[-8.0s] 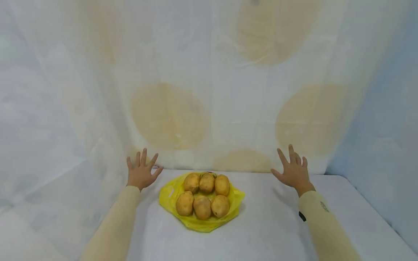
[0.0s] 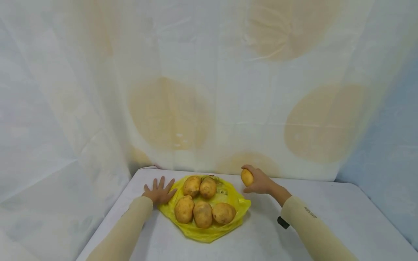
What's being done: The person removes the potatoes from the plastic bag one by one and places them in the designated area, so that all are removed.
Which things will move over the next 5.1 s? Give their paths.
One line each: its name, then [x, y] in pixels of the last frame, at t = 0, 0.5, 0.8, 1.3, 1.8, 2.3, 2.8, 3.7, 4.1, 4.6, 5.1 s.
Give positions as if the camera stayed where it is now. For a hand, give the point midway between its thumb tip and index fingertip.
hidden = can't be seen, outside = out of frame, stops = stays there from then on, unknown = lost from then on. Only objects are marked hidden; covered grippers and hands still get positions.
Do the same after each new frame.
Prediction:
oval yellow potato: [248, 178] [249, 179] [251, 180] [252, 181] [255, 184] [257, 186] [256, 186] [255, 188] stops
right hand: [244, 180] [246, 182] [247, 182] [249, 183] [251, 185] stops

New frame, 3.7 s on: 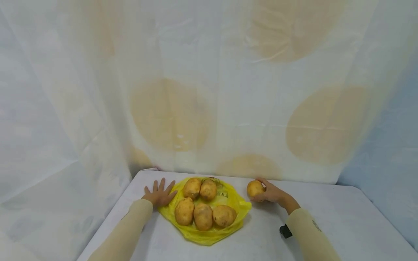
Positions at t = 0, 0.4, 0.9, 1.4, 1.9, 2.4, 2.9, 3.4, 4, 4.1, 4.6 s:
right hand: [254, 189] [253, 188] [251, 189] [252, 189] [253, 189] [262, 174] [269, 177] [265, 178] [248, 185] [244, 187] [231, 195]

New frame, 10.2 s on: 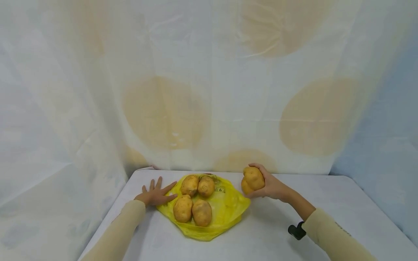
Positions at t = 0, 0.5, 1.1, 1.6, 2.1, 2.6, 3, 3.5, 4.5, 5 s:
oval yellow potato: [254, 178] [265, 177] [271, 183] stops
right hand: [250, 180] [263, 177] [269, 184] [267, 186] [265, 186] [265, 185] [267, 184] [280, 169] [275, 177] [252, 181]

